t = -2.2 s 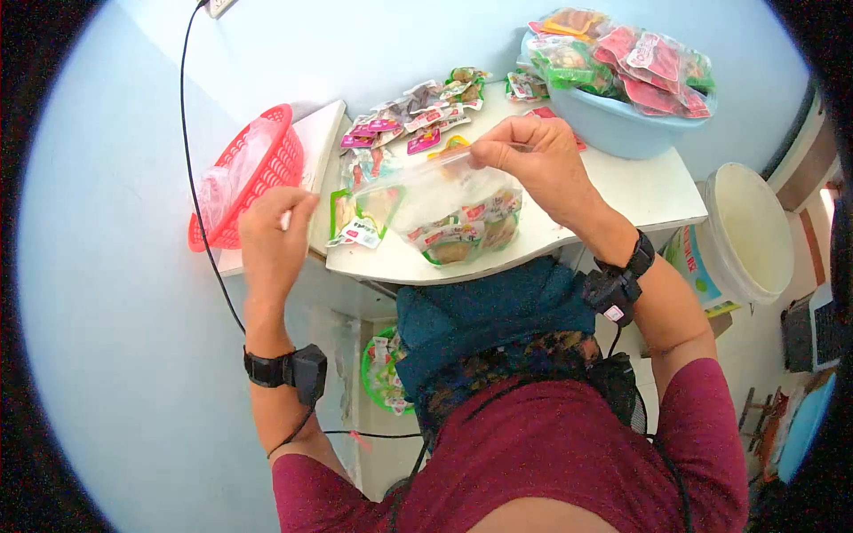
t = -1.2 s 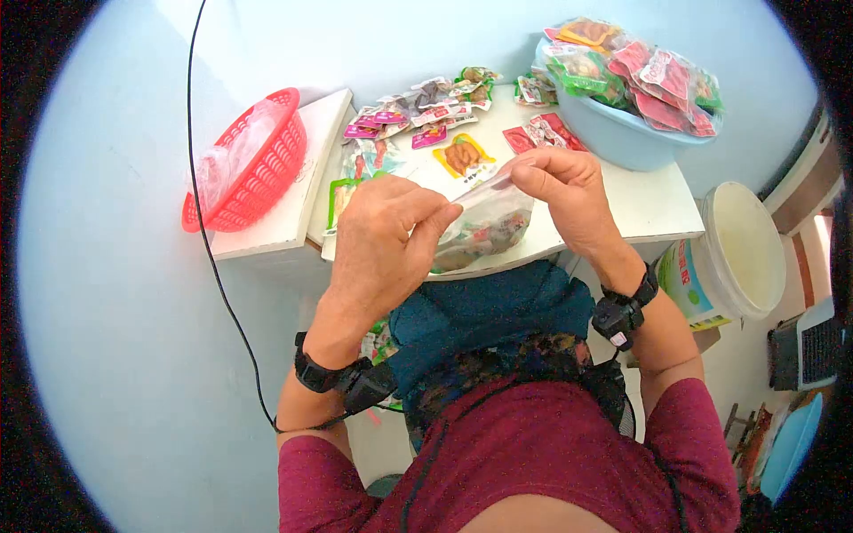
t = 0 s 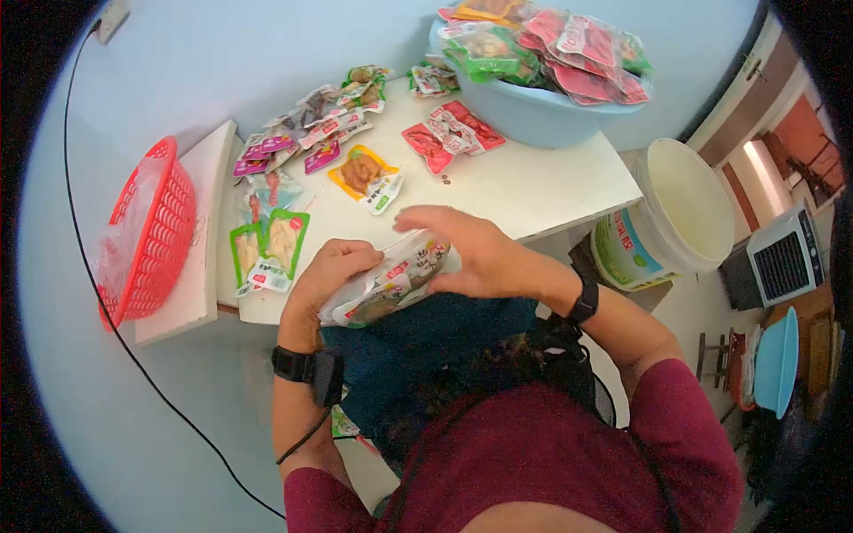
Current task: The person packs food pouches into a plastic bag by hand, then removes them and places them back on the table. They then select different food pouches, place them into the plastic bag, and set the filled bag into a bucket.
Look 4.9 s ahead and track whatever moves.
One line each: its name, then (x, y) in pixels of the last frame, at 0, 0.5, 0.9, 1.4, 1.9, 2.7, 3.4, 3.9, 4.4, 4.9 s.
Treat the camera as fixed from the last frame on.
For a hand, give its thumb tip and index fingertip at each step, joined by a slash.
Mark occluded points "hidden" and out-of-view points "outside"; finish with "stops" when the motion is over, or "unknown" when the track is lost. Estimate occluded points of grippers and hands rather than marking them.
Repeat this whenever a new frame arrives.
clear zip bag filled with green pouches: (389, 280) (396, 274) (681, 193) (669, 200) hidden hidden hidden hidden hidden hidden
left hand: (377, 255)/(377, 272) (374, 248)/(382, 259) (391, 243)/(394, 268) (380, 243)/(385, 267) (385, 247)/(387, 263) (388, 245)/(386, 262) (388, 247)/(387, 263) (375, 251)/(379, 269) (130, 239)/(129, 238) (129, 235)/(125, 233)
right hand: (438, 284)/(406, 211) (439, 290)/(424, 256) (712, 207)/(701, 186) (676, 209)/(682, 202) (654, 219)/(655, 217) (648, 227)/(648, 222) (659, 194)/(659, 198) (606, 175)/(608, 175) (422, 222)/(414, 202) (428, 224)/(426, 206)

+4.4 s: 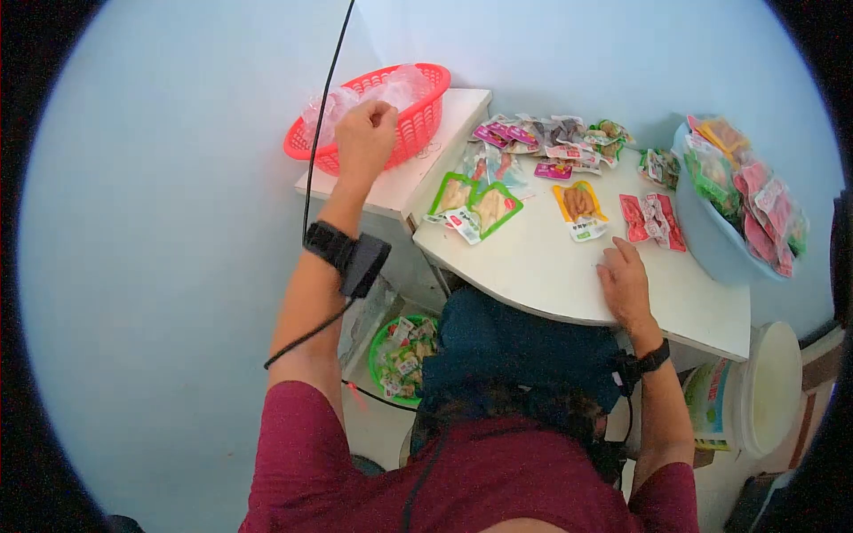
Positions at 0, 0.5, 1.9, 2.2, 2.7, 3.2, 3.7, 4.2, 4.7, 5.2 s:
clear zip bag with red seal line: hidden (373, 99) (586, 271) (581, 287) (560, 285) (559, 287) (554, 264) (538, 253) (542, 248) (529, 235)
left hand: (391, 111)/(386, 109) (365, 109)/(359, 105) (512, 272)/(499, 244) (538, 278)/(527, 252) (495, 229)/(501, 242) (513, 233)/(514, 234) (497, 231)/(497, 237) (483, 227)/(470, 216) (580, 287)/(581, 264) (563, 259)/(562, 254)
right hand: (605, 268)/(609, 250) (608, 272)/(615, 258) (629, 268)/(616, 274) (610, 281)/(599, 287) (607, 279)/(598, 287) (598, 286)/(592, 295) (608, 266)/(600, 275) (594, 256)/(592, 262) (591, 258)/(587, 266) (624, 187)/(638, 172)

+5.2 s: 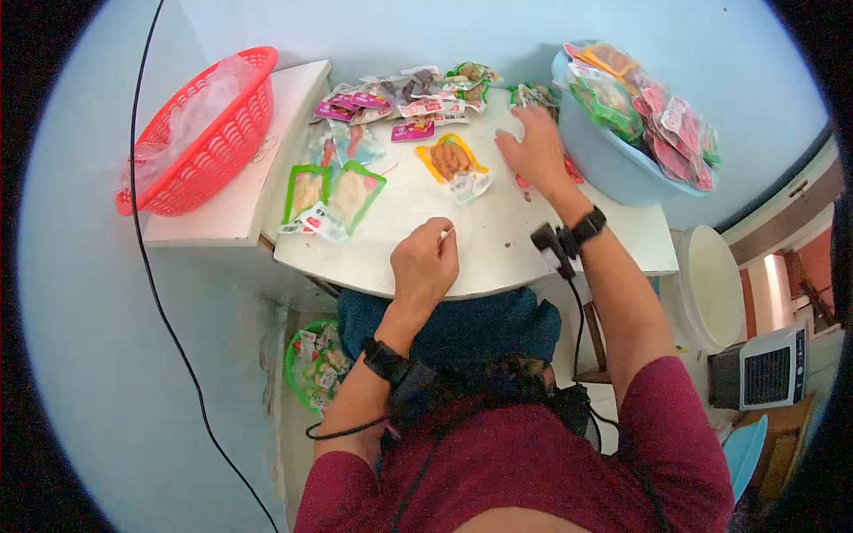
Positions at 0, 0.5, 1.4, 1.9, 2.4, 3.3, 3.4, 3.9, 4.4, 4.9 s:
clear zip bag with red seal line: (403, 216) (399, 206) (406, 205) (404, 208) (402, 206) (426, 212) (428, 212) (426, 216) (442, 222) (467, 219)
green-edged food pouch: (534, 96) (522, 97) (497, 100) (499, 112) (494, 102) (531, 227) (534, 226) (537, 228) (514, 252) (471, 227)
left hand: (451, 232)/(448, 227) (447, 229)/(443, 228) (443, 227)/(440, 228) (441, 226)/(438, 227) (442, 227)/(439, 229) (461, 237)/(457, 234) (464, 235)/(460, 232) (472, 237)/(470, 232) (491, 244)/(489, 231) (509, 255)/(510, 239)
right hand: (502, 132)/(516, 112) (504, 89)/(529, 80) (495, 102)/(497, 99) (494, 111)/(516, 107) (500, 108)/(505, 70) (550, 228)/(565, 201) (540, 235)/(565, 223) (550, 231)/(556, 229) (530, 252)/(527, 241) (504, 237)/(490, 221)

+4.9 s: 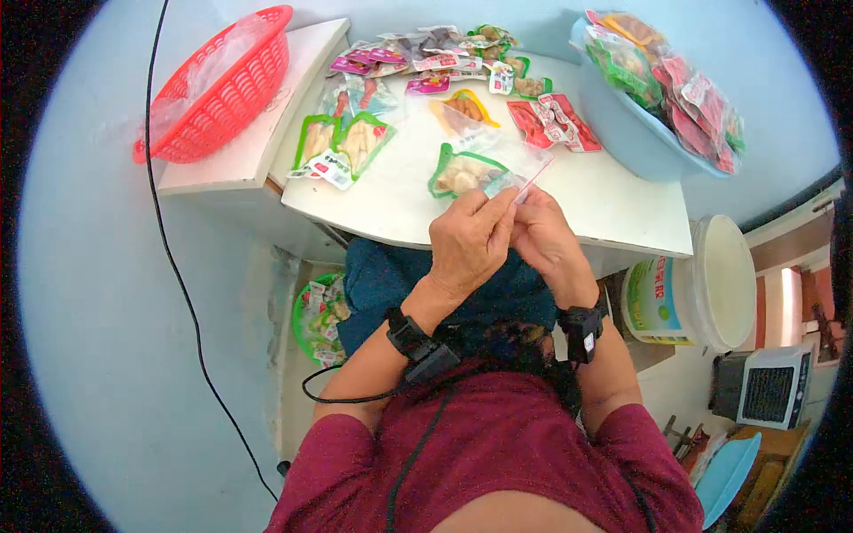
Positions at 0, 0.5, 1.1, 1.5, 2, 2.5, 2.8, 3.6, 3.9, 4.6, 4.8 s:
clear zip bag with red seal line: (467, 167) (439, 169) (433, 170) (428, 174) (430, 171) (426, 170) (426, 169) (438, 172) (443, 175) (436, 170) (433, 167)
green-edged food pouch: (473, 177) (425, 174) (404, 182) (396, 190) stops
green-edged food pouch: (522, 84) (522, 84) (522, 84) (522, 84) (522, 84) (501, 79) (504, 77) (565, 184) (533, 195) (445, 150) (431, 145)
left hand: (508, 207)/(510, 190) (486, 204)/(488, 190) (484, 204)/(488, 186) (481, 199)/(484, 180) (471, 197)/(474, 185) (479, 208)/(474, 183) (478, 208)/(474, 184) (478, 193)/(477, 189) (490, 198)/(490, 187) (491, 193)/(491, 176) (488, 193)/(487, 176)
right hand: (506, 189)/(493, 173) (463, 182)/(455, 170) (447, 198)/(438, 186) (450, 200)/(446, 197) (544, 122)/(543, 125) (486, 90)/(512, 71) (503, 80)/(512, 75) (594, 188)/(583, 171) (555, 201)/(546, 187) (474, 160)/(460, 158) (457, 156)/(446, 149)

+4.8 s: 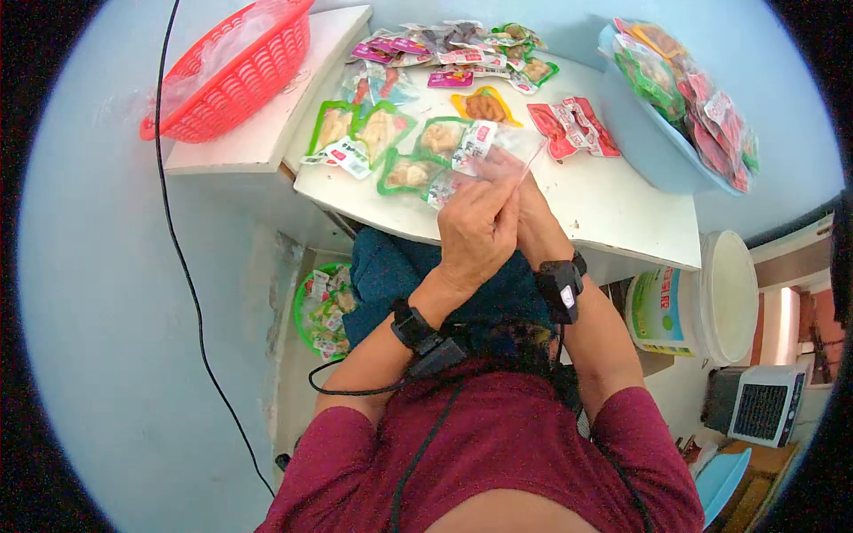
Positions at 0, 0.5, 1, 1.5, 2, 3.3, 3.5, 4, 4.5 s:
clear zip bag with red seal line: (460, 163) (451, 163) (455, 164) (450, 162) (452, 162) (462, 165) (461, 166) (461, 177) (460, 185)
green-edged food pouch: (533, 75) (533, 75) (533, 75) (530, 71) (531, 70) (587, 173) (581, 188) (580, 232) (507, 212)
left hand: (514, 193)/(515, 176) (509, 193)/(512, 177) (501, 186)/(501, 173) (502, 188)/(502, 179) (500, 189)/(500, 186) (505, 195)/(506, 184) (512, 203)/(513, 187) (519, 213)/(523, 200) (527, 228)/(537, 208)
right hand: (483, 153)/(471, 145) (473, 164)/(470, 163) (535, 168)/(523, 170) (534, 72)/(545, 68) (526, 71)/(549, 60) (603, 191)/(600, 160) (608, 200)/(615, 175) (607, 225)/(597, 223) (546, 226)/(532, 206)

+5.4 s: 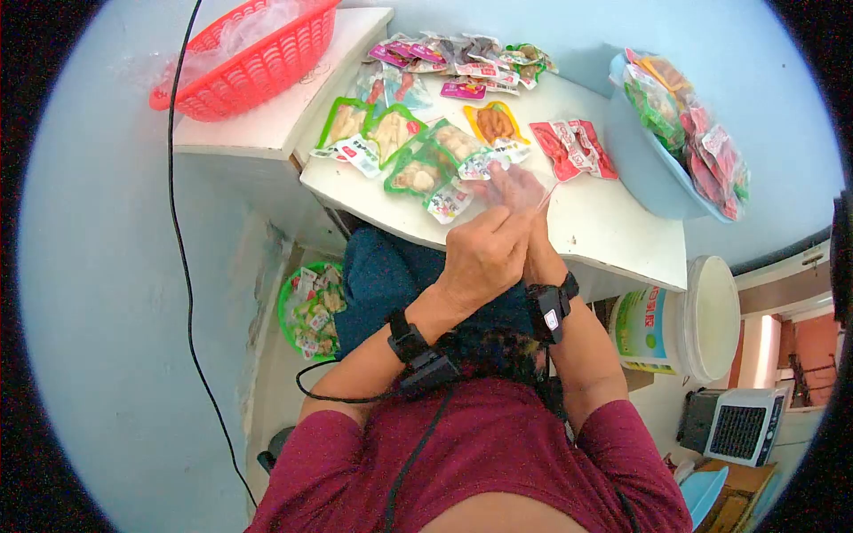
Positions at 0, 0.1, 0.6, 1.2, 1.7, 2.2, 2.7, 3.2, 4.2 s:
clear zip bag with red seal line: (467, 177) (471, 175) (470, 172) (465, 172) (464, 171) (465, 177) (481, 180) (484, 182) (472, 178)
green-edged food pouch: (528, 59) (528, 59) (528, 59) (524, 57) (526, 62) (554, 118) (589, 211) (550, 230) (440, 179)
left hand: (522, 228)/(531, 211) (518, 227)/(527, 209) (501, 209)/(506, 197) (500, 212)/(503, 204) (501, 216)/(505, 207) (499, 215)/(503, 208) (517, 217)/(520, 210) (530, 217)/(534, 207) (529, 224)/(538, 209)
right hand: (490, 168)/(489, 171) (487, 180)/(488, 181) (565, 193)/(559, 185) (538, 58)/(534, 67) (524, 69)/(524, 73) (569, 109)/(567, 108) (624, 213)/(614, 198) (582, 233)/(567, 217) (486, 178)/(469, 173)

